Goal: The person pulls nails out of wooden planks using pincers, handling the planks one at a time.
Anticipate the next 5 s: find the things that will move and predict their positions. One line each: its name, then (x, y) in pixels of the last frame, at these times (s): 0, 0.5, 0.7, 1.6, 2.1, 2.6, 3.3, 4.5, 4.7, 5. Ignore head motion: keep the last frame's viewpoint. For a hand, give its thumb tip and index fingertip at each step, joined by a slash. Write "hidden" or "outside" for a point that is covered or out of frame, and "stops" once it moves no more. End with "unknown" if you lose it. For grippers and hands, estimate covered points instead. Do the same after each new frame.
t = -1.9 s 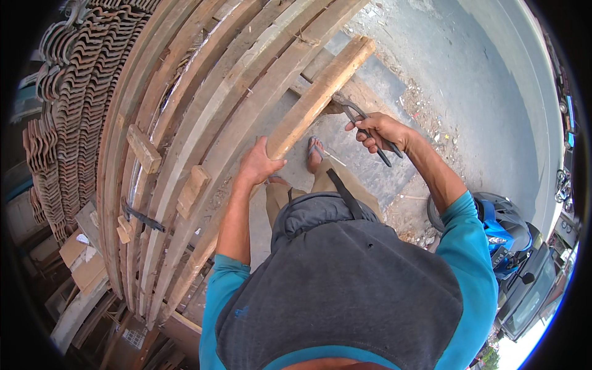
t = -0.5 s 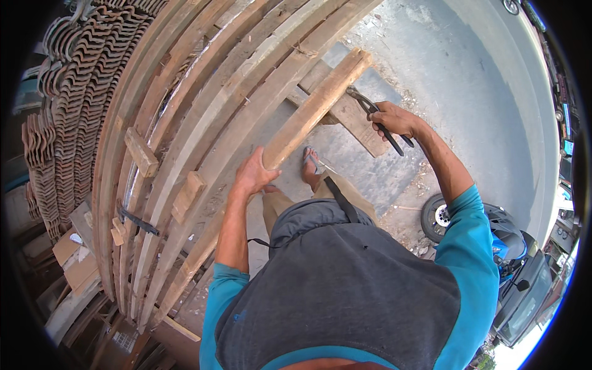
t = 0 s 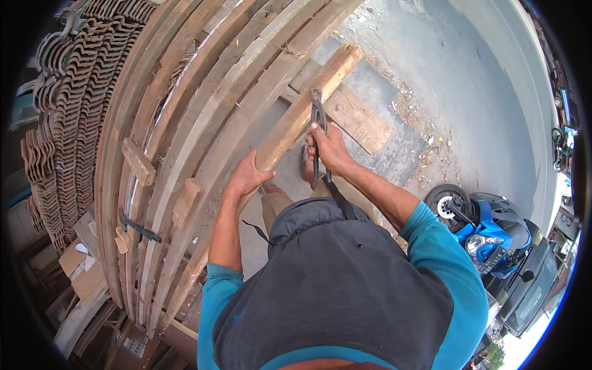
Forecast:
black metal pincers: (319, 125) (351, 135) (355, 127) (367, 118) (352, 122) (323, 121) (362, 119) (331, 130) (325, 141) (366, 109)
long light-brown wooden plank: (273, 150) (272, 159) (272, 159) (272, 163) (270, 162) (264, 161) (270, 162) stops
left hand: (275, 174)/(265, 154) (269, 184)/(258, 163) stops
right hand: (312, 126)/(309, 135) (354, 151)/(343, 136) (360, 139)/(349, 124) (374, 114)/(353, 118) (349, 120)/(342, 129) (313, 132)/(313, 137) (367, 126)/(361, 112) (323, 134)/(319, 137) (325, 150)/(321, 143) (372, 117)/(362, 108)

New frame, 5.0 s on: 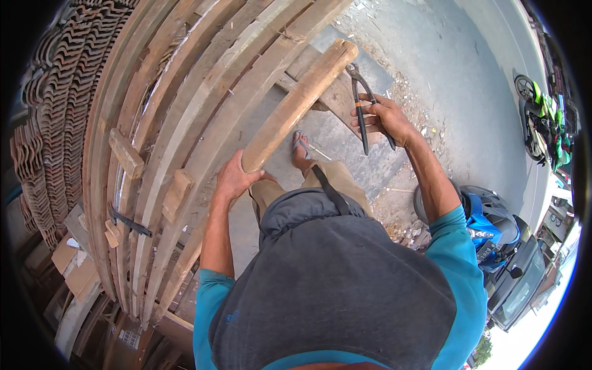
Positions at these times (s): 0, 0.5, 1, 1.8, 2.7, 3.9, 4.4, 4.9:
black metal pincers: (364, 100) (378, 86) (340, 115) (325, 115) (251, 190) hidden hidden (261, 314)
long light-brown wooden plank: (261, 150) (261, 152) (261, 152) (226, 195) (171, 238) stops
left hand: (264, 174)/(251, 156) (263, 175)/(249, 158) (263, 174)/(248, 156) (266, 162)/(250, 143) (237, 258)/(241, 261) (169, 297)/(156, 296) (176, 308)/(167, 309) (177, 308)/(171, 307)
right hand: (370, 109)/(359, 99) (381, 92)/(370, 90) (333, 124)/(327, 124) (318, 133)/(319, 128) (250, 202)/(258, 201) (294, 290)/(304, 290) (280, 313)/(289, 312) (264, 322)/(272, 320)

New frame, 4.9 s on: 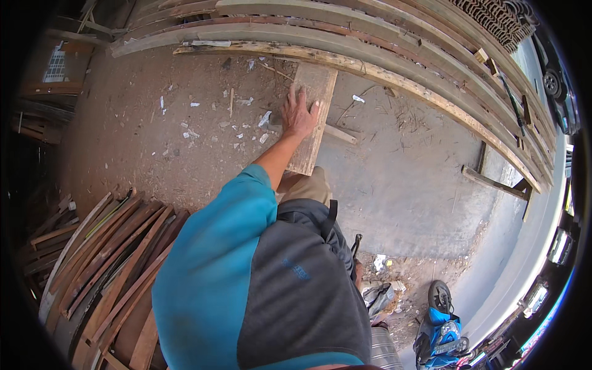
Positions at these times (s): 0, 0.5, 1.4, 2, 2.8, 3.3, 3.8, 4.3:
black metal pincers: (356, 248) (334, 229) (301, 221) (281, 216) (274, 213) (281, 212) (289, 218) (279, 161)
long light-brown wooden plank: (412, 88) (412, 88) (412, 88) (412, 88) (410, 121) (443, 134) (431, 131) (423, 143)
small grey scrap strip: (192, 43) (192, 43) outside hidden hidden hidden hidden hidden
left hand: (317, 105)/(301, 89) (228, 55)/(220, 40) outside/(208, 0) (207, 53)/(214, 37) (259, 81)/(263, 68) (304, 93)/(317, 67) (275, 83)/(289, 66) (268, 97)/(282, 84)
right hand: (355, 260)/(353, 267) (325, 231)/(322, 236) (276, 217)/(279, 225) (272, 215)/(271, 220) (265, 212)/(264, 218) (270, 212)/(267, 217) (284, 217)/(280, 215) (262, 164)/(277, 163)

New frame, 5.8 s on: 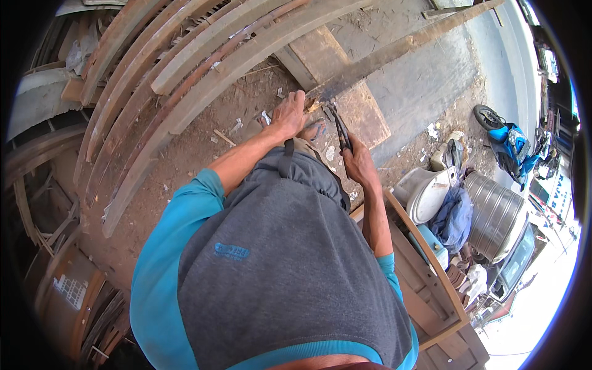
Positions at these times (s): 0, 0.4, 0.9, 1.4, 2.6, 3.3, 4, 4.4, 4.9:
black metal pincers: (341, 129) (340, 126) (343, 119) (331, 129) (335, 135) (314, 137) (329, 151) (407, 105) (340, 129)
long light-brown wooden plank: (400, 48) (398, 47) (393, 48) (382, 52) hidden (371, 57) (373, 60) (382, 54) (379, 48)
right hand: (346, 150)/(344, 133) (353, 149)/(349, 128) (363, 135)/(351, 116) (329, 139)/(333, 146) (338, 141)/(334, 138) (306, 140)/(305, 153) (321, 149)/(312, 155) (402, 111)/(402, 95) (350, 144)/(337, 132)

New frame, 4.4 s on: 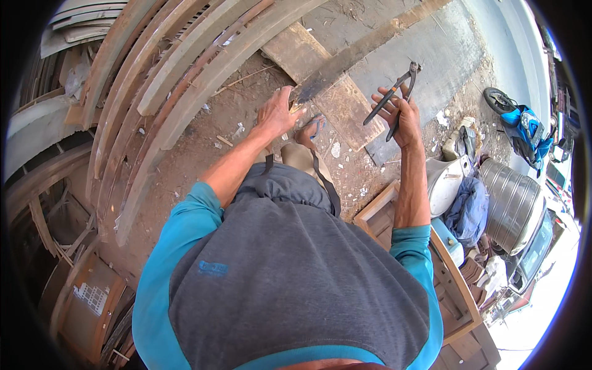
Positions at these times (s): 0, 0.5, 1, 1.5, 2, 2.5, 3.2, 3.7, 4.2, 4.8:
black metal pincers: (399, 94) (326, 129) (328, 124) (313, 135) (342, 144) (330, 121) (328, 132) (330, 132) (331, 129) (318, 125)
long light-brown wooden plank: (372, 42) (369, 36) (372, 35) (378, 34) (408, 26) (379, 35) (376, 38) stops
left hand: (304, 112)/(290, 87) (299, 110)/(286, 90) (304, 111)/(291, 91) (299, 113)/(296, 87) (300, 125)/(289, 96) (299, 110)/(291, 88) (295, 113)/(290, 90) (296, 114)/(291, 91) (296, 115)/(290, 90) (295, 92)/(293, 87)
right hand: (393, 102)/(393, 84) (336, 144)/(324, 131) (336, 138)/(330, 119) (310, 139)/(308, 148) (341, 147)/(334, 141) (330, 138)/(328, 131) (334, 148)/(327, 136) (338, 142)/(328, 129) (340, 140)/(331, 129) (309, 139)/(308, 143)

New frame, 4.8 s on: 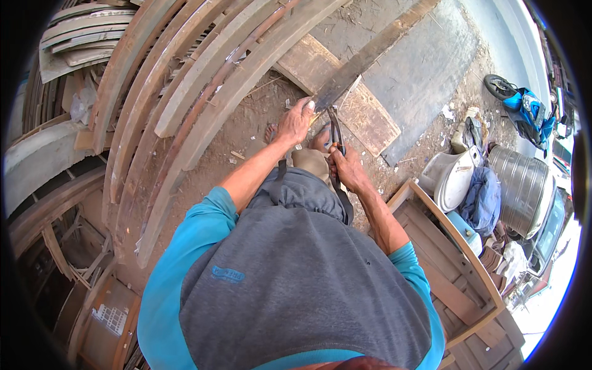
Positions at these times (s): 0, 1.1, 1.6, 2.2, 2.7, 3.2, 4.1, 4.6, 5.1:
black metal pincers: (337, 134) (337, 140) (355, 132) (407, 146) (374, 113) (358, 115) (341, 109) (337, 118) (347, 127)
long light-brown wooden plank: (379, 44) (371, 50) (390, 40) (388, 30) (389, 28) (382, 23) (383, 23) (379, 25) (384, 27)
left hand: (311, 104)/(308, 99) (310, 107)/(307, 102) (312, 109)/(306, 104) (303, 103)/(299, 105) (297, 100)/(299, 106) (312, 83)/(296, 74) (320, 94)/(310, 78) (317, 111)/(303, 82) (321, 117)/(308, 99)
right hand: (330, 149)/(329, 153) (336, 155)/(338, 154) (359, 152)/(356, 157) (410, 163)/(408, 161) (383, 131)/(372, 114) (365, 137)/(358, 120) (348, 125)/(338, 116) (351, 136)/(341, 129) (356, 130)/(344, 133)

